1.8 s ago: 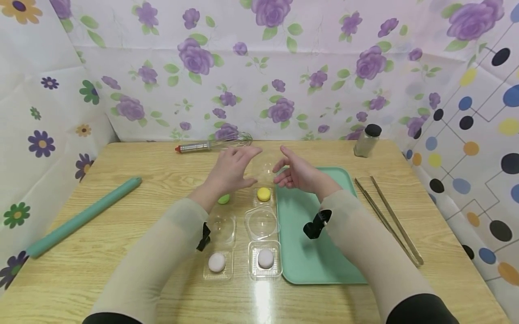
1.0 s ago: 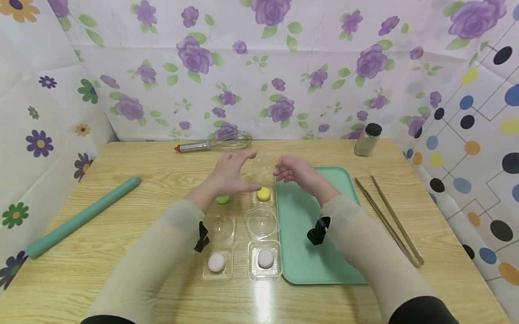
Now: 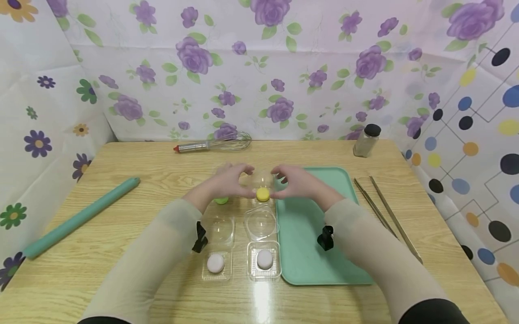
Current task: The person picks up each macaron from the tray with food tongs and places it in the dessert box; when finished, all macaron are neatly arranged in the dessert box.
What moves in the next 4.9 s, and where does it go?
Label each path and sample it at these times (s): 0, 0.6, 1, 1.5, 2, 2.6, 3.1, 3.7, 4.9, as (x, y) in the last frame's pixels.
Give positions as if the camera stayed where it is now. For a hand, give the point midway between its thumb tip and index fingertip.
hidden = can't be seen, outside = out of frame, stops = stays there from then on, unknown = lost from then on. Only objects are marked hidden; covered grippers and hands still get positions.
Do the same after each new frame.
clear plastic dome lid: hidden hidden hidden hidden hidden hidden (223, 175) (225, 176) (232, 166)
left hand: (252, 181) (252, 190) (253, 190) (253, 190) (254, 188) (238, 177) (215, 173) (215, 176) (218, 166)
right hand: (268, 183) (267, 192) (267, 192) (268, 190) (267, 191) (262, 179) (244, 174) (233, 176) (240, 169)

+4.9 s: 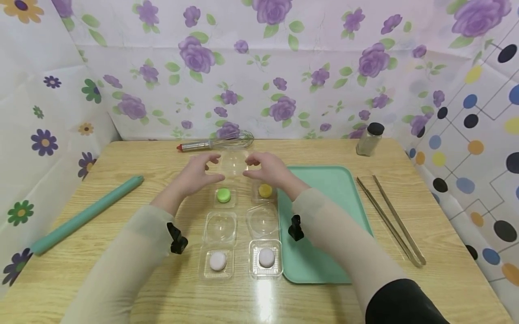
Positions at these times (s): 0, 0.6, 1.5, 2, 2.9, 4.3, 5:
clear plastic dome lid: (234, 165) (233, 170) (226, 165) (227, 168) (225, 176) (223, 191) (224, 192)
left hand: (221, 165) (224, 169) (217, 166) (220, 165) (220, 173) (216, 190) (217, 190)
right hand: (242, 168) (243, 175) (238, 152) (236, 159) (231, 174) unknown

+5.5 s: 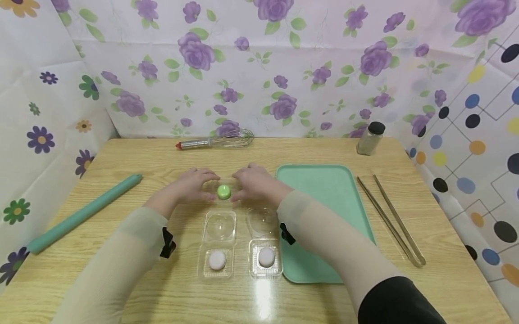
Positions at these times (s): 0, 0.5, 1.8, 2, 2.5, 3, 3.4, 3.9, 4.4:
left hand: (216, 187) (217, 186) (251, 216) (251, 214) (252, 213) (253, 215) (255, 216) (253, 212) (255, 210)
right hand: (231, 186) (259, 181) (273, 214) (272, 214) (273, 216) (273, 216) (273, 217) (272, 212) (271, 209)

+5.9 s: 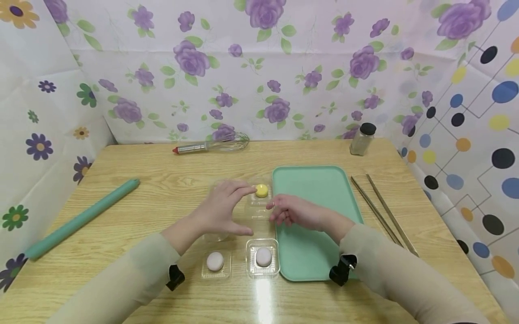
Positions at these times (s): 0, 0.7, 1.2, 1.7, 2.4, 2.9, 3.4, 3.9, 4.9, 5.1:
clear plastic dome lid: (259, 211) (263, 225) (263, 249) (262, 255) (262, 252) stops
clear plastic dome lid: (218, 234) (218, 234) (218, 234) (218, 234) (218, 234) (218, 234) (218, 234) (218, 234) (220, 218) (220, 213)
left hand: (252, 210) (253, 224) (252, 244) (251, 251) (253, 251) (254, 247) (244, 231) (198, 220) (209, 215) (210, 211)
right hand: (267, 205) (270, 223) (270, 245) (269, 254) (269, 252) (270, 250) (262, 234) (239, 220) (229, 216) (227, 211)

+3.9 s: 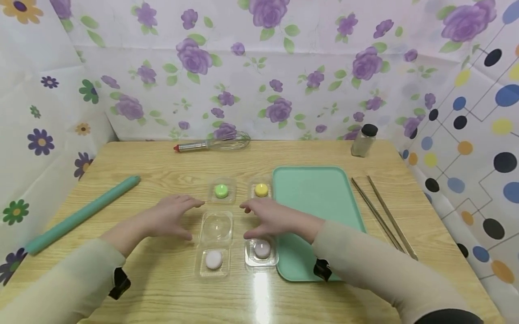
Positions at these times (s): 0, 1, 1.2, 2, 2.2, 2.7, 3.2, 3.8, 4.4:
clear plastic dome lid: (217, 227) (221, 218) (221, 212) (221, 207) (220, 205) (221, 206) (222, 204) (219, 218) (214, 240)
left hand: (198, 218) (209, 213) (210, 209) (210, 204) (211, 202) (214, 203) (215, 203) (213, 219) (207, 239)
right hand: (239, 219) (229, 215) (227, 209) (228, 197) (228, 193) (226, 195) (226, 197) (223, 214) (221, 237)

